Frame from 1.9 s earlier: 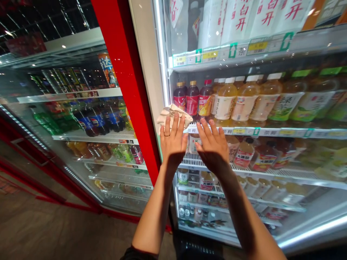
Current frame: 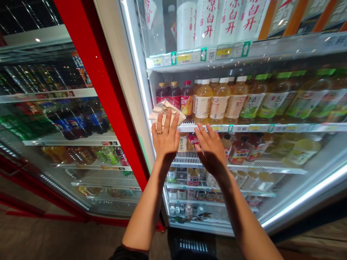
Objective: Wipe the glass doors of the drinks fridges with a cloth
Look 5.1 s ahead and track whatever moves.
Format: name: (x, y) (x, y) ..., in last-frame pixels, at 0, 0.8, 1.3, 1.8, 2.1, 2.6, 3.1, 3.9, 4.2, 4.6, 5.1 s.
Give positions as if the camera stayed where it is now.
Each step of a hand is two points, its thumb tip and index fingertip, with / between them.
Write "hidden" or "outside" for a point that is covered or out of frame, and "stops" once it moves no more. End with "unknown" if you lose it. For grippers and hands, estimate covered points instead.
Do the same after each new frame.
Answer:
beige cleaning cloth: (166, 114) (173, 117) (176, 115) (180, 110) (190, 110) (192, 111) (194, 114) (193, 114) (202, 112) (203, 119) (203, 118)
left hand: (175, 130)/(176, 113) (183, 133)/(183, 115) (187, 130)/(185, 112) (191, 127)/(191, 108) (199, 129)/(202, 110) (202, 128)/(205, 109) (205, 130)/(207, 112) (205, 129)/(205, 111) (214, 127)/(213, 110) (215, 133)/(214, 117) (216, 133)/(214, 116)
right hand: (197, 143)/(197, 127) (207, 144)/(211, 128) (214, 144)/(219, 127) (214, 144)/(219, 128) (214, 144)/(219, 129) (216, 144)/(220, 128) (218, 144)/(220, 128) (239, 142)/(249, 127) (242, 143)/(252, 127) (239, 142)/(250, 127) (237, 142)/(249, 125)

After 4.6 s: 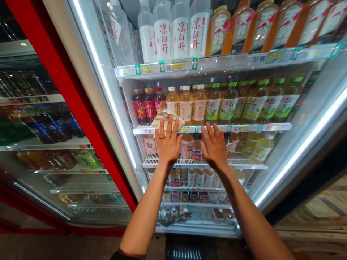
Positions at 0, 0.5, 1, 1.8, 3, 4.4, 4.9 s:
beige cleaning cloth: (168, 121) (167, 121) (170, 119) (183, 120) (194, 117) (198, 117) (206, 110)
left hand: (178, 134)/(176, 120) (178, 134)/(176, 119) (180, 131)/(178, 116) (193, 132)/(191, 117) (205, 129)/(202, 114) (209, 128)/(205, 112) (218, 124)/(213, 109)
right hand: (201, 142)/(202, 128) (199, 142)/(202, 126) (199, 143)/(203, 127) (221, 138)/(223, 124) (217, 139)/(223, 125) (231, 140)/(236, 127) (234, 140)/(242, 127)

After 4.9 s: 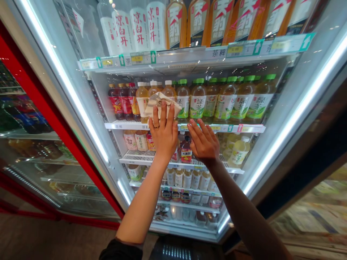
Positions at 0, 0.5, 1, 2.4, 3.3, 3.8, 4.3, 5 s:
beige cleaning cloth: (162, 106) (168, 105) (175, 112) (182, 113) (201, 117) (202, 122) (205, 123) (212, 115)
left hand: (174, 121)/(171, 106) (178, 121)/(179, 103) (184, 127)/(185, 109) (193, 129)/(193, 112) (208, 135)/(214, 117) (209, 138)/(216, 121) (216, 138)/(224, 122) (221, 132)/(230, 114)
right hand: (194, 139)/(190, 125) (197, 139)/(194, 124) (200, 141)/(198, 127) (214, 143)/(210, 128) (221, 141)/(225, 125) (225, 142)/(229, 125) (235, 148)/(229, 133) (243, 145)/(242, 129)

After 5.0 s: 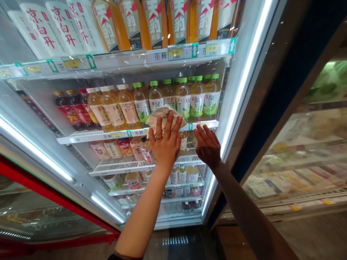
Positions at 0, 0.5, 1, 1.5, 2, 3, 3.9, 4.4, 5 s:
beige cleaning cloth: (165, 119) (176, 119) (182, 124) (185, 122) (192, 122) (197, 126) (206, 120) (216, 116) (220, 114)
left hand: (178, 134)/(179, 118) (187, 134)/(190, 118) (194, 136)/(195, 121) (198, 134)/(196, 118) (203, 133)/(204, 117) (207, 139)/(211, 124) (215, 133)/(222, 117) (224, 131)/(233, 115) (228, 130)/(239, 114)
right hand: (198, 143)/(192, 130) (209, 143)/(208, 132) (212, 139)/(206, 126) (216, 140)/(218, 128) (218, 140)/(226, 127) (235, 137)/(243, 123) (242, 136)/(250, 123) (236, 138)/(246, 125) (247, 141)/(249, 126)

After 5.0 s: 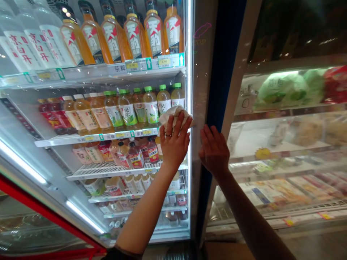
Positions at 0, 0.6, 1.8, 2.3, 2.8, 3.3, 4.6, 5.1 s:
beige cleaning cloth: (175, 118) (179, 125) (188, 133) (184, 133) (179, 136) (173, 135) (170, 138) (164, 138)
left hand: (185, 134)/(190, 118) (190, 138)/(194, 123) (195, 145)/(203, 132) (191, 146)/(197, 133) (187, 148)/(192, 135) (181, 148)/(187, 135) (178, 151)/(183, 138) (171, 151)/(176, 139)
right hand: (203, 144)/(199, 129) (212, 141)/(208, 126) (216, 145)/(211, 129) (212, 146)/(206, 130) (211, 146)/(204, 131) (206, 149)/(197, 136) (198, 147)/(192, 134) (192, 150)/(187, 136)

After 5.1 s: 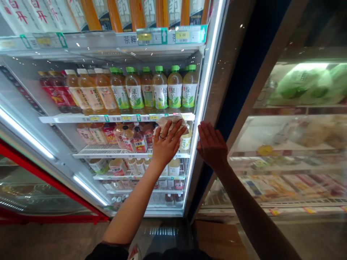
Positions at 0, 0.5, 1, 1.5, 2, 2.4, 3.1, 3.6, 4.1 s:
beige cleaning cloth: (172, 124) (164, 125) (160, 126) (153, 128) (151, 128) (146, 126) (146, 125) (138, 126) (133, 126)
left hand: (177, 138)/(185, 125) (171, 138)/(179, 127) (164, 138)/(173, 127) (158, 139)/(165, 129) (156, 138)/(163, 128) (152, 138)/(157, 127) (148, 140)/(154, 128) (142, 138)/(147, 126) (139, 139)/(146, 128)
right hand: (200, 139)/(197, 123) (187, 134)/(183, 119) (186, 135)/(185, 120) (173, 135)/(172, 120) (176, 136)/(173, 121) (164, 135)/(162, 120) (167, 135)/(169, 120) (164, 136)/(165, 119) (152, 137)/(149, 121)

